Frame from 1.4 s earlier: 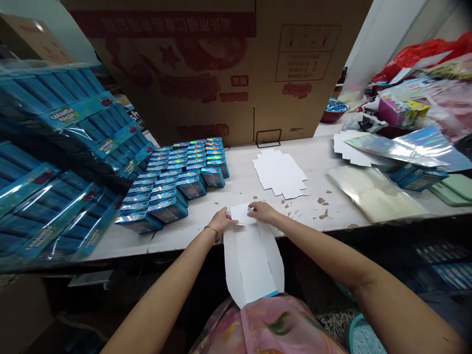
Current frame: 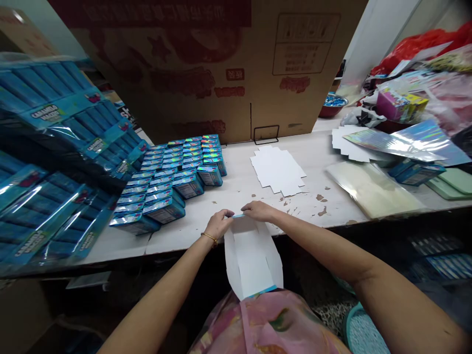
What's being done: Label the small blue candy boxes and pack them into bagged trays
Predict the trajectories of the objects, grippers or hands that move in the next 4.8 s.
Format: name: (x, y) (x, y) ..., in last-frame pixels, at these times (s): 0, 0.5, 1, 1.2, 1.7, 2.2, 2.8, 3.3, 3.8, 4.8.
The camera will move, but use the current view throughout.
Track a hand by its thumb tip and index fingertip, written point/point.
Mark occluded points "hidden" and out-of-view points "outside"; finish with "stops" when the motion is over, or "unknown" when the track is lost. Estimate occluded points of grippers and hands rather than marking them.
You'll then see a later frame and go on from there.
blue and white cardboard tray: (252, 256) (252, 257) (243, 215) (239, 212) (240, 208) (241, 224) (245, 209) (243, 213) (239, 223) (225, 222)
bunch of four blue candy boxes: (211, 164) (211, 164) (211, 164) (211, 164) (211, 164) (211, 164) (211, 164) (211, 164) (211, 164) (221, 163)
left hand: (231, 218)/(235, 215) (237, 220)/(237, 219) (243, 231)/(241, 214) (239, 234)/(239, 230) (238, 220)/(235, 216) (241, 237)/(246, 234) (242, 216)/(238, 216) (238, 228)/(232, 230) (227, 212)/(229, 213) (217, 181)/(205, 168)

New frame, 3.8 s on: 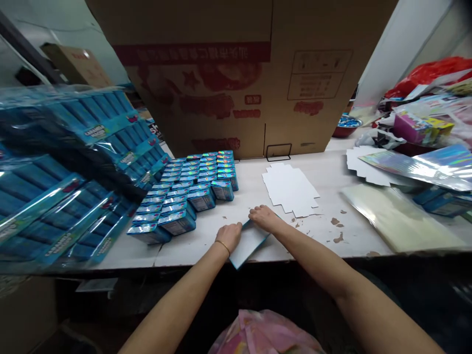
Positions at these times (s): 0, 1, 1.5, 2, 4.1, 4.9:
blue and white cardboard tray: (248, 242) (234, 240) (234, 240) (234, 240) (246, 253) (243, 250)
bunch of four blue candy boxes: (224, 181) (233, 179) (230, 182) (225, 186) (233, 214) (229, 212)
pair of blue candy boxes: (225, 159) (225, 159) (225, 159) (225, 159) (224, 164) (231, 186)
single blue candy box: (225, 152) (225, 152) (225, 152) (225, 152) (226, 157) (234, 178)
left hand: (237, 230)/(239, 231) (230, 198)/(219, 184) unknown
right hand: (253, 218)/(251, 220) (238, 193)/(226, 177) unknown

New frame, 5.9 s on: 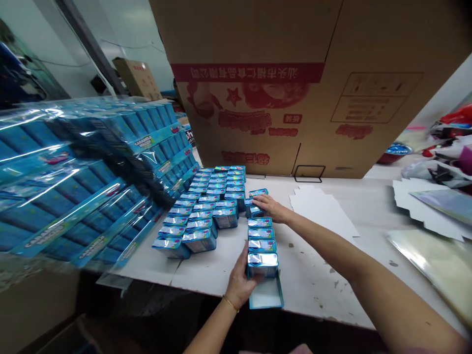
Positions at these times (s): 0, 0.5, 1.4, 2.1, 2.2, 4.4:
blue and white cardboard tray: (265, 286) (265, 286) (267, 288) (265, 285) (267, 285) (271, 263)
pair of blue candy boxes: (256, 206) (253, 210) (314, 278) (267, 301) (269, 302) (264, 278)
clear plastic bag: (439, 267) (439, 267) (439, 267) (439, 267) (439, 267) (465, 278)
left hand: (260, 274)/(247, 244) (261, 274)/(248, 244) (255, 279)/(246, 253) (254, 303)/(255, 285) (255, 303)/(255, 284) (258, 223)/(255, 218)
right hand: (259, 217)/(250, 202) (256, 215)/(244, 208) (312, 287)/(304, 250) (267, 319)/(256, 284) (271, 319)/(257, 291) (468, 285)/outside

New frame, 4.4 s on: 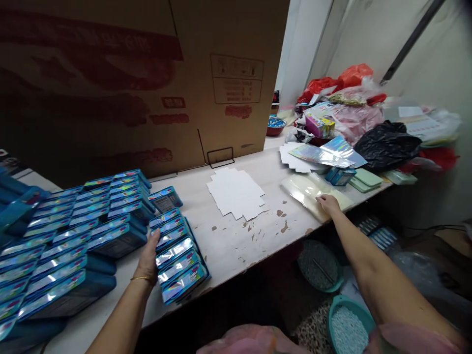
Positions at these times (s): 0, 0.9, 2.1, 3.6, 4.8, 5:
blue and white cardboard tray: (186, 260) (144, 333) stops
bunch of four blue candy boxes: (172, 239) (178, 263) stops
pair of blue candy boxes: (183, 278) (199, 293) stops
clear plastic bag: (313, 194) (318, 195) (179, 349) (160, 214) (133, 252) (143, 242)
left hand: (163, 228)/(164, 223) (175, 249)/(154, 233) (197, 273)/(201, 270) (170, 233)/(169, 228) (162, 282)/(150, 260) (161, 265)/(163, 248)
right hand: (315, 197)/(319, 203) (322, 200)/(324, 205) (203, 271)/(217, 268) (198, 219)/(197, 216) unknown

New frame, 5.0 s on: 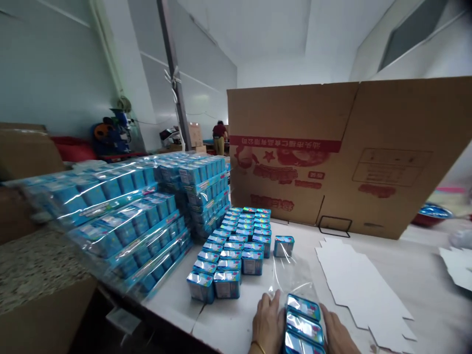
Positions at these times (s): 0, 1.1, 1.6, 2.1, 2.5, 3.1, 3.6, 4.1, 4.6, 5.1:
clear plastic bag: (295, 282) (299, 277) (298, 284) (300, 332) (303, 318) (305, 322) (307, 323) (307, 323) (310, 326) outside
left hand: (279, 308)/(280, 290) (274, 320)/(278, 326) unknown

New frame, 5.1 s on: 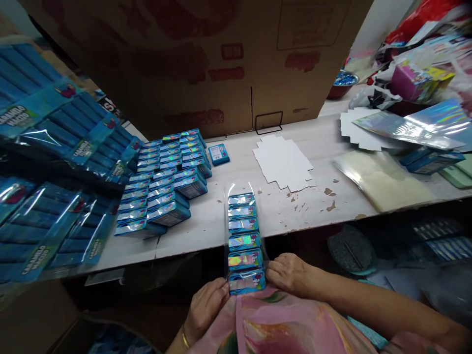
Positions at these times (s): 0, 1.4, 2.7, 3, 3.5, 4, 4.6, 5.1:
blue and white cardboard tray: (245, 250) (208, 231) (224, 231) (226, 231) (223, 234) stops
bunch of four blue candy boxes: (243, 222) (224, 207) (237, 209) stops
pair of blue candy boxes: (246, 271) (181, 243) (195, 235) (195, 234) (192, 239) (192, 243) (193, 240) (194, 238)
clear plastic bag: (244, 234) (221, 212) (232, 212) stops
left hand: (226, 292)/(230, 290) (197, 244)/(195, 234) (195, 216)/(192, 216) (192, 213)/(191, 215) (194, 220)/(192, 223) (190, 235)/(192, 238) (188, 230)/(189, 235) (187, 227)/(186, 234)
right hand: (268, 276)/(274, 280) (217, 212)/(213, 204) (263, 198)/(262, 203) (263, 198)/(259, 202) (263, 201)/(261, 209) (263, 202)/(261, 208) (262, 203)/(258, 207) (265, 200)/(260, 205)

